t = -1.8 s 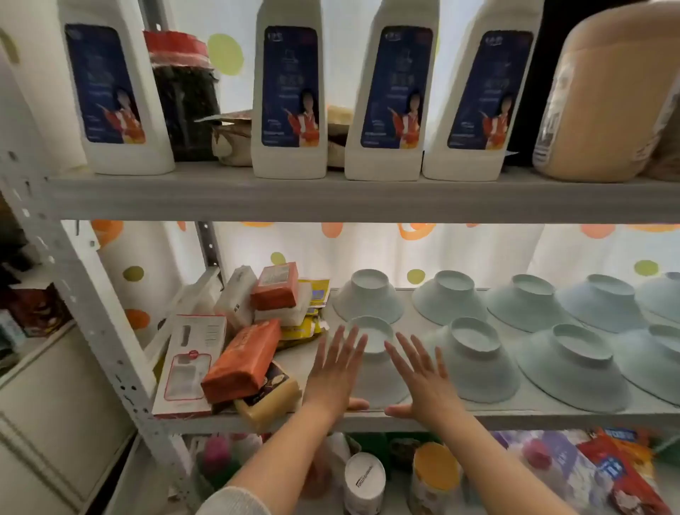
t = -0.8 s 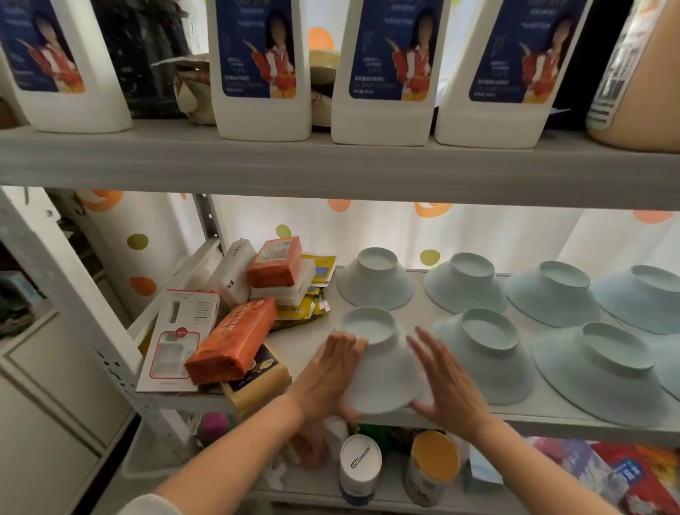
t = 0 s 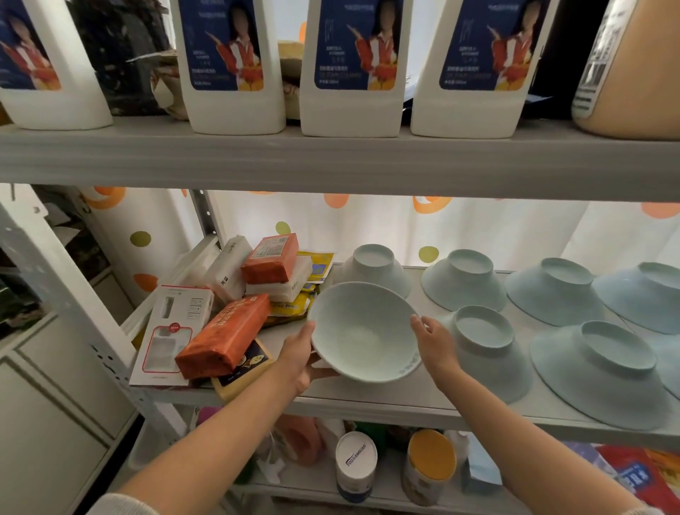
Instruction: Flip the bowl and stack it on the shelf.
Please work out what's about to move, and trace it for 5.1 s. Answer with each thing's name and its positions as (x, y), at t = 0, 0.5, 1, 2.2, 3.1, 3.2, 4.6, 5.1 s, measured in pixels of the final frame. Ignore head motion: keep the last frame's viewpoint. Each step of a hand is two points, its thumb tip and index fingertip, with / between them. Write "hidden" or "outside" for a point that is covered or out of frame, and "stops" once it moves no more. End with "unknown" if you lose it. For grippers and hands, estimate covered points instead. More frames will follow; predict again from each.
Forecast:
pale blue ceramic bowl: (483, 353) (483, 353) (483, 357) (517, 312) (367, 330) (367, 331) (378, 323) (378, 323)
left hand: (315, 322)/(328, 328) (314, 310)/(293, 312) (467, 371)/(485, 327) (469, 269)/(486, 285) (307, 302)/(303, 313) (307, 304)/(304, 313) (428, 288)/(409, 256) (411, 288)/(393, 258)
right hand: (413, 315)/(413, 317) (460, 305)/(456, 303) (502, 383)/(496, 355) (561, 309)/(545, 312) (413, 295)/(407, 320) (412, 295)/(405, 326) (450, 312)/(442, 286) (472, 309)/(461, 280)

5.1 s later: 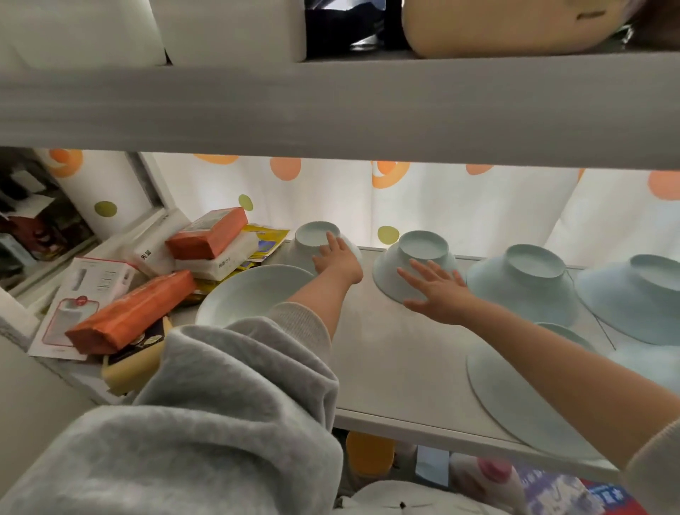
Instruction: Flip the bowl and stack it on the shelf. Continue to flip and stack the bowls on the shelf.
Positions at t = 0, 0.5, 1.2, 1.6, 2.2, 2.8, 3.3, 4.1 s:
pale blue ceramic bowl: (317, 247) (331, 263) (386, 235) (418, 258) (406, 328) stops
pale blue ceramic bowl: (544, 388) (544, 388) (544, 388) (544, 388) (544, 388) (544, 388) (602, 363) (433, 295)
left hand: (347, 271)/(333, 237) (343, 264)/(338, 245) (370, 222)/(374, 219) (370, 218)/(385, 237) (388, 257)/(382, 306) (582, 394)/(557, 308) (616, 337)/(591, 275) (380, 245)/(391, 258)
right hand: (403, 298)/(398, 265) (407, 300)/(405, 268) (434, 243)/(430, 261) (472, 240)/(448, 268) (448, 274)/(451, 306) (619, 310)/(587, 325) outside/(673, 349) (484, 247)/(463, 285)

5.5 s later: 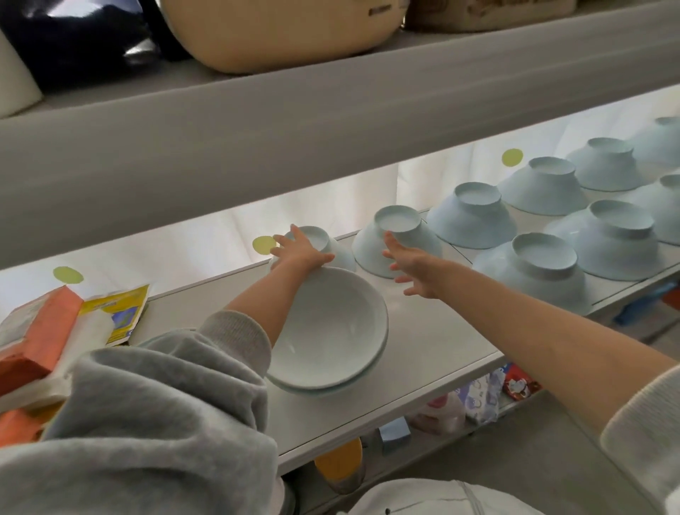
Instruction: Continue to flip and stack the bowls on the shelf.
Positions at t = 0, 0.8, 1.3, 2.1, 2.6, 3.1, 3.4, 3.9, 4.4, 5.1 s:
pale blue ceramic bowl: (314, 252) (320, 240) (379, 201) (457, 308) (451, 300) (445, 298) stops
pale blue ceramic bowl: (395, 240) (395, 240) (395, 240) (395, 240) (395, 240) (395, 240) (404, 229) (410, 229) (408, 191) (441, 234)
left hand: (334, 257)/(288, 226) (328, 228)/(289, 204) (348, 161)/(356, 175) (409, 236)/(404, 262) (426, 241)/(399, 273) (413, 251)/(398, 233) (408, 231)/(406, 227) (398, 229)/(402, 230) (392, 182)/(391, 171) (381, 182)/(419, 219)
right hand: (383, 228)/(388, 251) (410, 228)/(407, 251) (433, 212)/(412, 241) (491, 313)/(499, 308) (485, 301)/(488, 296) (487, 262)/(488, 248) (491, 266)/(486, 248) (498, 305)/(477, 268) (489, 250)/(487, 228) (473, 210)/(485, 231)

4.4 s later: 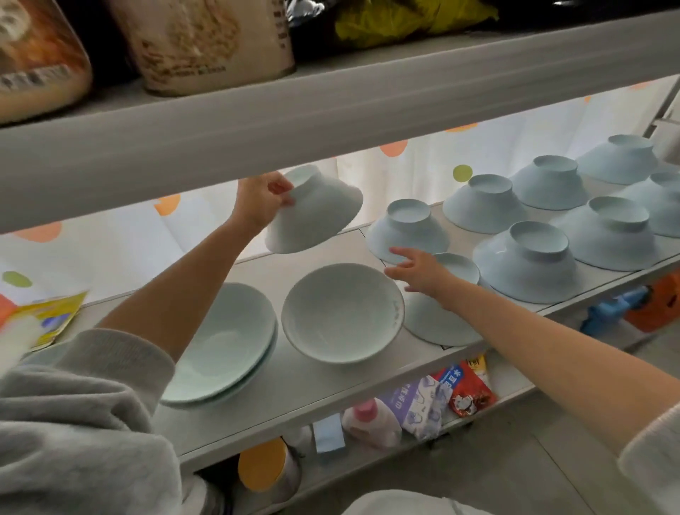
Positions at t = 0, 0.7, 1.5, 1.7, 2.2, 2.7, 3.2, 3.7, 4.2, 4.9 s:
pale blue ceramic bowl: (311, 210) (332, 254) (341, 304) stops
pale blue ceramic bowl: (448, 302) (448, 302) (448, 302) (448, 302) (448, 302) (454, 301) (486, 227) (466, 282) stops
left hand: (290, 203)/(290, 192) (251, 207)/(302, 241) (299, 250)/(292, 288) (300, 249)/(289, 285) (432, 275)/(413, 226) (481, 298)/(455, 253) (464, 208)/(474, 219) (418, 225)/(425, 256) (426, 231)/(402, 227) (406, 225)/(411, 226)
right hand: (382, 271)/(390, 247) (365, 231)/(385, 251) (373, 272)/(399, 287) (373, 263)/(407, 291) (476, 204)/(479, 243) (515, 229)/(503, 255) (491, 206)/(486, 216) (482, 253)/(498, 255) (480, 242)/(482, 239) (493, 240)/(488, 233)

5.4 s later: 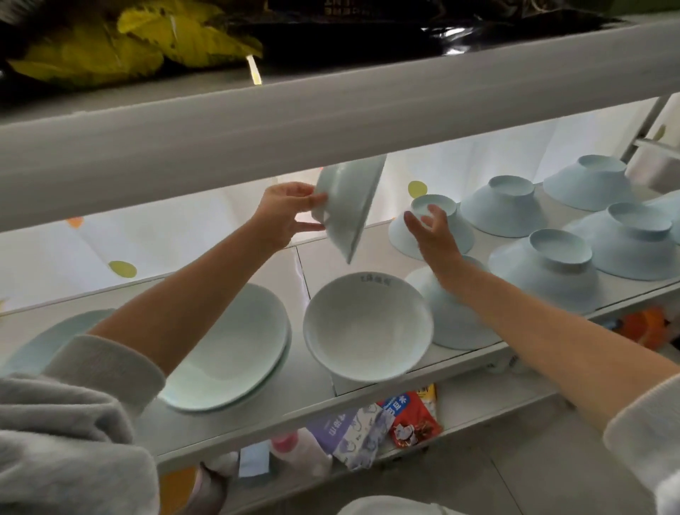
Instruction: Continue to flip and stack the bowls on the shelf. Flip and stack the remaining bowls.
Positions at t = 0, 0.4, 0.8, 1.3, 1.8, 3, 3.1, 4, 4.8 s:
pale blue ceramic bowl: (347, 204) (364, 253) (355, 304) (364, 318) stops
pale blue ceramic bowl: (457, 305) (457, 305) (457, 305) (457, 305) (459, 306) (472, 282) (470, 288) (486, 289) (486, 289)
pale blue ceramic bowl: (431, 225) (431, 225) (431, 225) (431, 225) (431, 225) (431, 225) (431, 225) (434, 222) (422, 211)
left hand: (326, 199)/(323, 199) (301, 218)/(331, 265) (323, 262)/(311, 295) (340, 276)/(300, 294) (476, 304)/(471, 272) (431, 234)/(440, 247) (416, 228)/(434, 247) (438, 230)/(435, 209) (418, 204)/(411, 198)
right hand: (406, 212)/(425, 204) (413, 237)/(412, 262) (404, 265)/(409, 281) (408, 270)/(421, 280) (508, 239)/(509, 257) (496, 228)/(514, 246) (490, 238)/(513, 253) (499, 257)/(502, 255) (513, 235)/(508, 226)

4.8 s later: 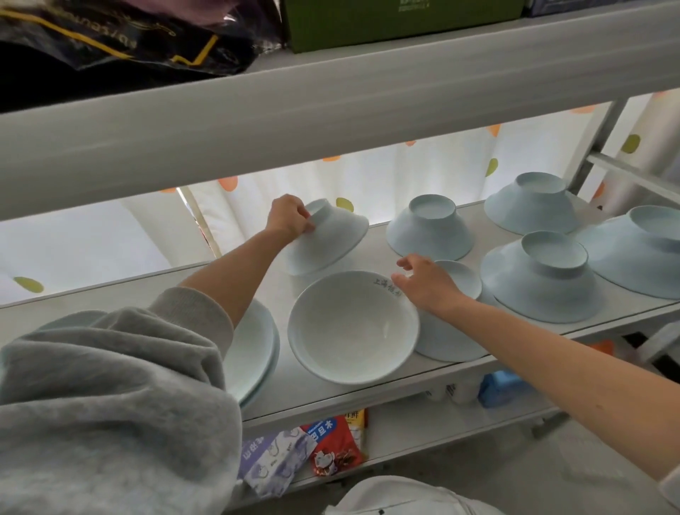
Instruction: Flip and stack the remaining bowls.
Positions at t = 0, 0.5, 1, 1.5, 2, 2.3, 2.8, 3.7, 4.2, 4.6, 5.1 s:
pale blue ceramic bowl: (322, 236) (372, 219) (354, 256) (349, 303) (351, 317) stops
pale blue ceramic bowl: (452, 311) (452, 311) (452, 311) (452, 311) (452, 311) (452, 311) (447, 310) (482, 280) (466, 293) (475, 292) (467, 288)
left hand: (308, 229)/(305, 222) (323, 213)/(323, 209) (286, 212)/(329, 255) (318, 253)/(313, 286) (332, 269)/(303, 271) (434, 287)/(421, 260) (477, 307)/(457, 261) (464, 266)/(458, 261) (421, 288)/(441, 282) (450, 291)/(424, 293) (603, 265)/(561, 207)
right hand: (392, 271)/(398, 258) (383, 228)/(423, 204) (396, 248)/(402, 254) (386, 278)/(397, 275) (393, 263)/(407, 275) (464, 246)/(467, 266) (514, 241)/(507, 256) (482, 207)/(484, 238) (465, 222)/(460, 249) (498, 205)/(490, 227) (573, 219)/(554, 232)

